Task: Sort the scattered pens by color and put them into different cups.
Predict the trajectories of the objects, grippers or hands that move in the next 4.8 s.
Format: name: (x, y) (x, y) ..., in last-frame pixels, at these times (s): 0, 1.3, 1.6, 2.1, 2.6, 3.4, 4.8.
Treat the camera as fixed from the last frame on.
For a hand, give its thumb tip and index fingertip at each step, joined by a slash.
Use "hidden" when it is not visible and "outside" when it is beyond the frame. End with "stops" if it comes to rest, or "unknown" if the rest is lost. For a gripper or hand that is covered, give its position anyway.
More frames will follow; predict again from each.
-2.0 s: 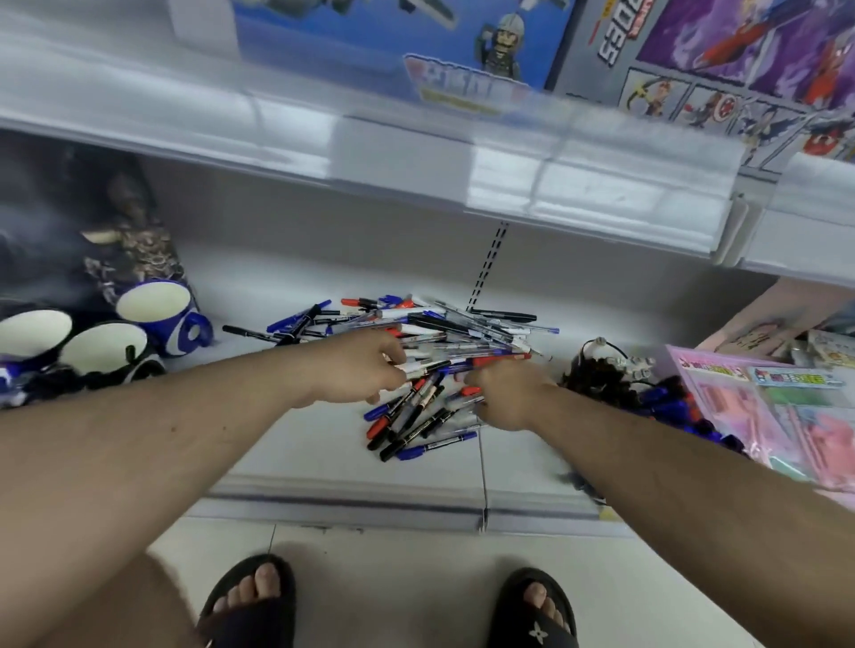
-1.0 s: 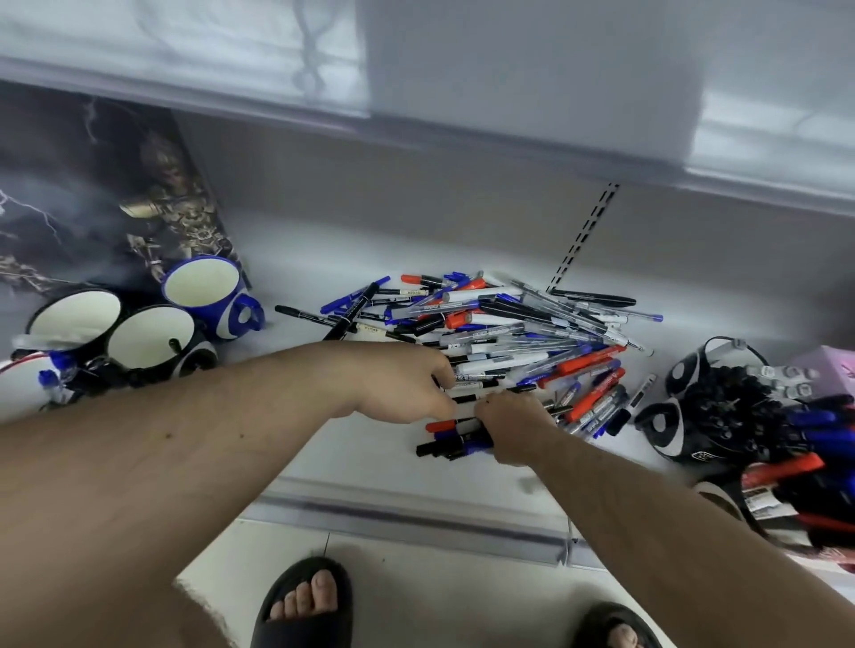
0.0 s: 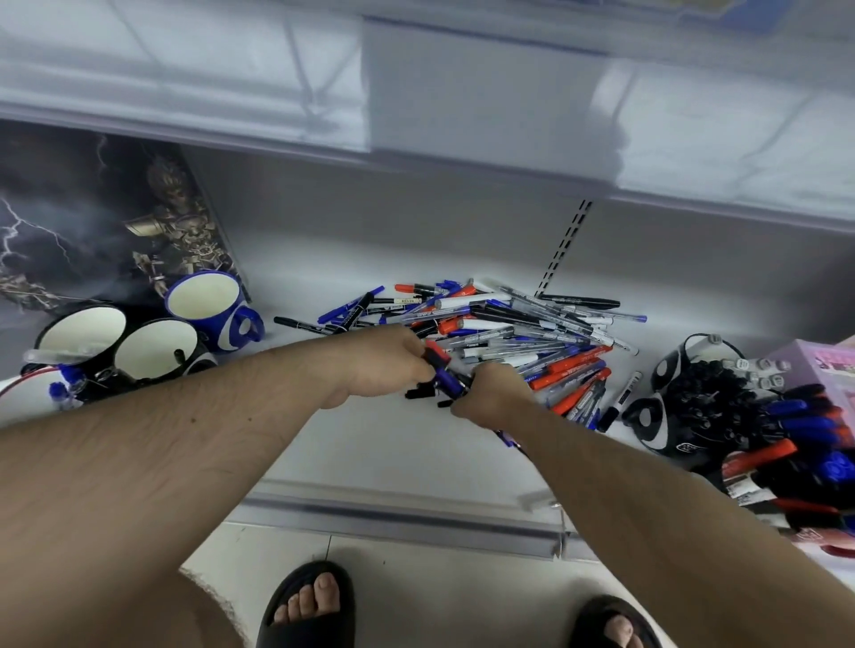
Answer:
bunch of black, blue and red markers: (452, 382) (469, 424) (409, 366) (511, 455) (600, 636) (662, 617) outside
red twin-tip marker: hidden hidden (366, 237) (493, 312) (532, 373) (598, 474) outside
left hand: (431, 372)/(428, 370) (497, 300)/(532, 316) (468, 285)/(455, 302) (555, 347)/(547, 370) (578, 538)/(577, 525) (632, 488)/(622, 495) outside
right hand: (459, 408)/(473, 402) (460, 388)/(480, 258) (602, 365)/(542, 390) (585, 370)/(488, 371) (670, 327)/(690, 248) (582, 420)/(626, 373) (217, 300)/(218, 280)

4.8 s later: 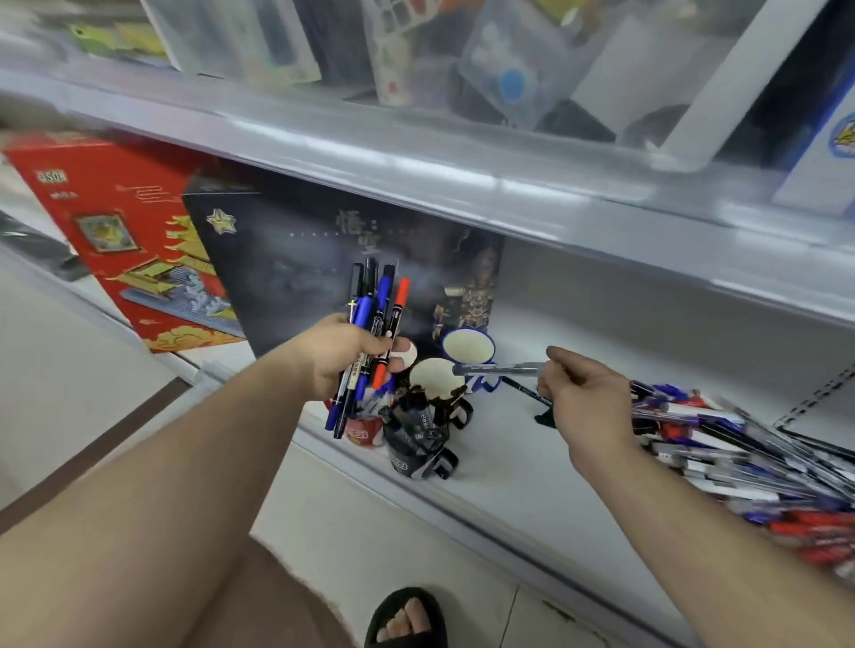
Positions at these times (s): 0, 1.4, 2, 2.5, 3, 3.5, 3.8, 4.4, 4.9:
bunch of black, blue and red markers: (363, 347) (417, 367) (532, 401) (609, 434) (748, 492) outside outside outside outside
clear gel pen: (505, 369) hidden (417, 352) (417, 352) (417, 352) hidden hidden hidden hidden
red twin-tip marker: (391, 334) (460, 365) (587, 417) (688, 470) outside outside outside hidden hidden
blue twin-tip marker: (377, 327) (447, 345) (566, 385) (660, 430) outside outside outside outside hidden
blue twin-tip marker: hidden hidden hidden hidden (715, 504) outside outside outside outside
left hand: (388, 348)/(397, 341) (451, 383)/(473, 369) (572, 412)/(587, 408) (678, 435)/(676, 444) (816, 509)/(835, 522) outside outside outside outside
right hand: (548, 362)/(546, 347) (496, 292)/(481, 306) (605, 342)/(598, 304) (733, 387)/(732, 398) outside outside outside outside outside

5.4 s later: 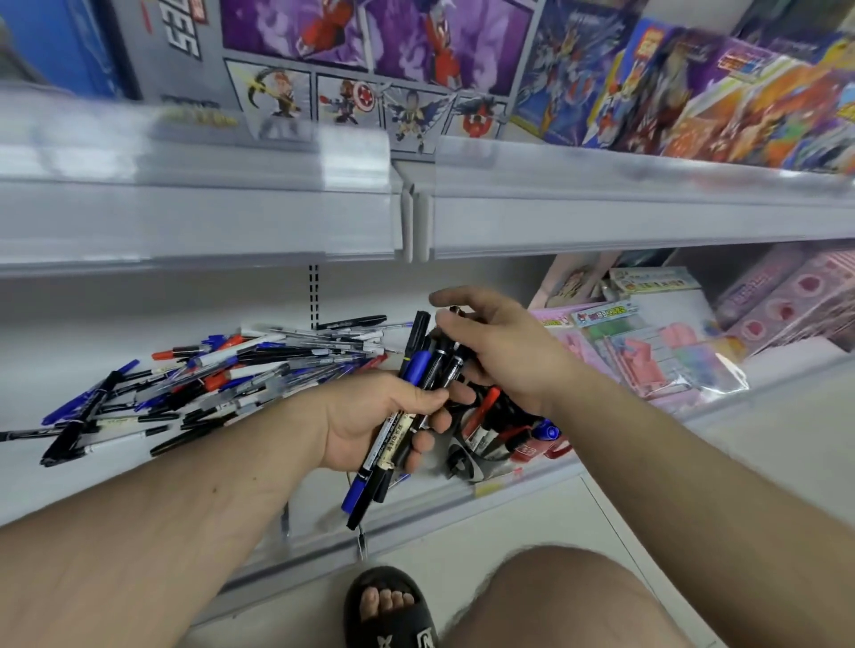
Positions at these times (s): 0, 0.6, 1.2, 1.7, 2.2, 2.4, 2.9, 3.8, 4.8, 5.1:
bunch of black, blue and red markers: (398, 417) (375, 398) (360, 390) (359, 386) (371, 400) (370, 402) (350, 414) (357, 389) (363, 432) (342, 393)
pair of black markers: (441, 367) (481, 356) (505, 356) (502, 355) hidden hidden hidden hidden hidden hidden
black marker with yellow band: hidden (372, 356) (358, 362) (361, 386) (375, 408) (382, 400) (404, 374) (498, 360) hidden hidden
blue twin-tip marker: (387, 430) (371, 409) (356, 398) (347, 396) (348, 405) (347, 408) (333, 415) (347, 394) (373, 416) (516, 326)
left hand: (449, 402)/(471, 404) (424, 372)/(440, 363) (407, 363)/(427, 355) (404, 371)/(434, 359) (403, 393)/(452, 389) (403, 390)/(458, 391) (400, 391)/(443, 393) (378, 359)/(400, 342) (417, 396)/(427, 381) (353, 345)/(370, 347)
right hand: (440, 310)/(429, 311) (539, 314)/(526, 315) (531, 331)/(524, 334) (475, 365)/(499, 367) (396, 285)/(383, 289) (396, 318)/(389, 301) (437, 316)/(428, 299) (529, 358)/(510, 352) (379, 354)/(384, 355) (543, 311)/(555, 300)

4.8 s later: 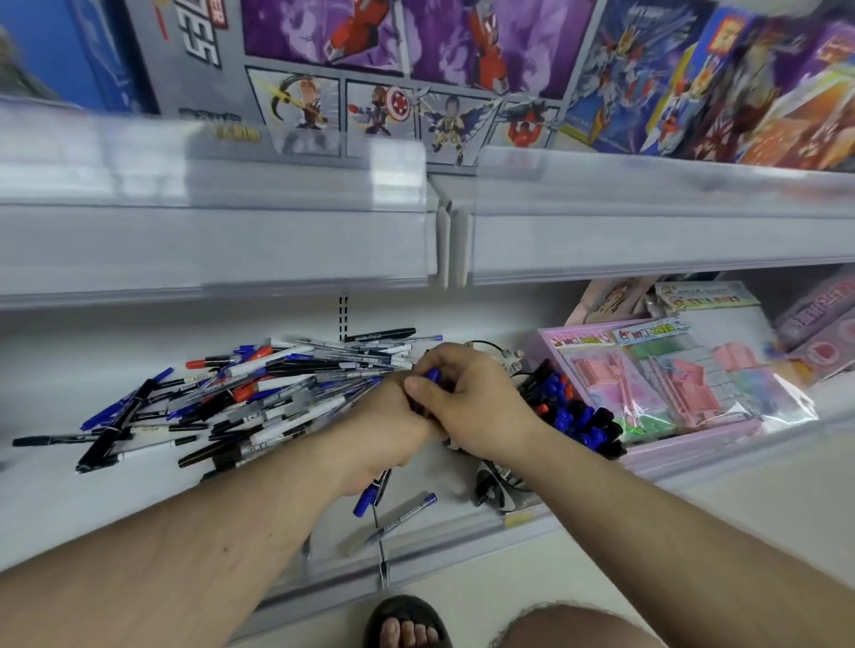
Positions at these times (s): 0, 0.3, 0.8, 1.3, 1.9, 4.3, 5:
bunch of black, blue and red markers: (387, 461) (367, 415) (372, 425) (391, 416) (9, 415) hidden hidden
blue twin-tip marker: (398, 444) (555, 348) (533, 382) hidden hidden hidden hidden
clear pen with blue cap: (398, 518) (398, 518) (398, 518) (398, 518) (398, 518) (385, 485) (191, 488)
slim blue ballpoint pen: (305, 520) (305, 520) (305, 520) (305, 520) (305, 520) (305, 520) (209, 440)
left hand: (446, 423)/(458, 407) (380, 365)/(397, 367) (403, 385)/(409, 381) (389, 389)/(393, 383) (23, 427)/(61, 404) (148, 491)/(177, 456) (205, 424)/(212, 460)
right hand: (406, 377)/(411, 378) (586, 333)/(600, 321) (548, 384)/(544, 385) (484, 351)/(483, 365) outside (326, 471)/(381, 493) (175, 462)/(167, 459)

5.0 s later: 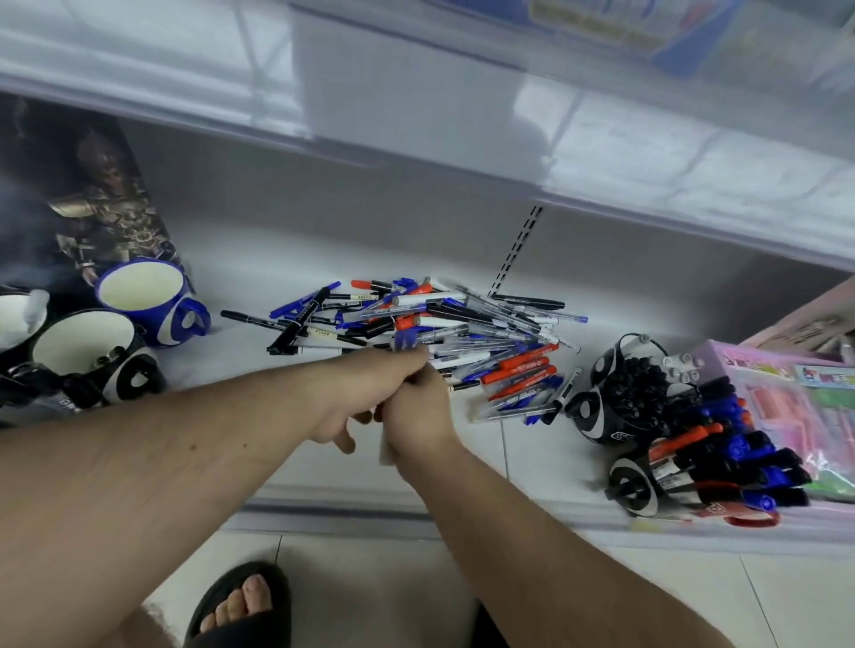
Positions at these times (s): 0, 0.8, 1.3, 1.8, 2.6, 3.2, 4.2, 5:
clear pen with blue cap: (398, 401) (308, 374) (318, 380) (322, 380) (375, 384) (373, 349) (360, 368) hidden
slim blue ballpoint pen: (398, 361) (321, 316) (347, 323) (358, 324) hidden hidden hidden hidden
bunch of black and white markers: hidden (386, 369) (410, 418) (442, 355) (410, 372) (409, 346) (390, 358) (417, 365)
white pen: hidden hidden (452, 471) (452, 471) (452, 471) (452, 471) (480, 398) hidden
bunch of clear gray-capped pens: hidden hidden hidden hidden hidden (509, 438) (492, 390) (539, 352)
left hand: (430, 349)/(417, 381) (346, 307)/(348, 339) (367, 334)/(363, 348) (396, 367)/(358, 359) (452, 383)/(446, 374) (423, 368)/(422, 352) (410, 377)/(411, 362) (465, 353)/(462, 360)
right hand: (385, 374)/(380, 369) (412, 405)/(390, 342) (415, 421)/(403, 404) (425, 340)/(433, 340) (494, 316)/(390, 318) (514, 404)/(516, 392) (461, 391)/(464, 395) (498, 309)/(482, 323)

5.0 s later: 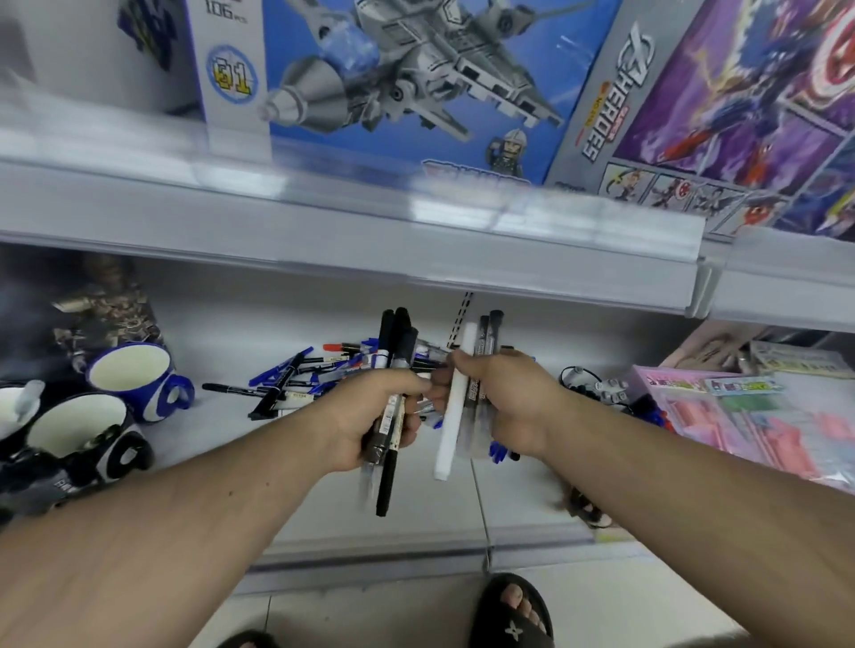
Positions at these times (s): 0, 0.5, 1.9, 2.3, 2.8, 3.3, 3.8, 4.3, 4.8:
bunch of black and white markers: (390, 405) (436, 414) (136, 433) (47, 408) outside outside outside outside (73, 395)
white pen: (456, 401) (523, 495) outside outside outside outside outside outside outside
bunch of clear gray-capped pens: (484, 385) (491, 404) (257, 463) (172, 409) (52, 394) outside outside outside outside
left hand: (427, 392)/(425, 397) (485, 418)/(484, 407) (199, 400)/(187, 411) (112, 372)/(106, 375) outside outside outside outside (132, 360)/(112, 369)
right hand: (449, 355)/(438, 367) (463, 365)/(437, 373) (230, 453)/(200, 384) (179, 442)/(157, 418) (132, 353)/(148, 364) outside/(9, 353) outside outside (93, 388)/(125, 388)

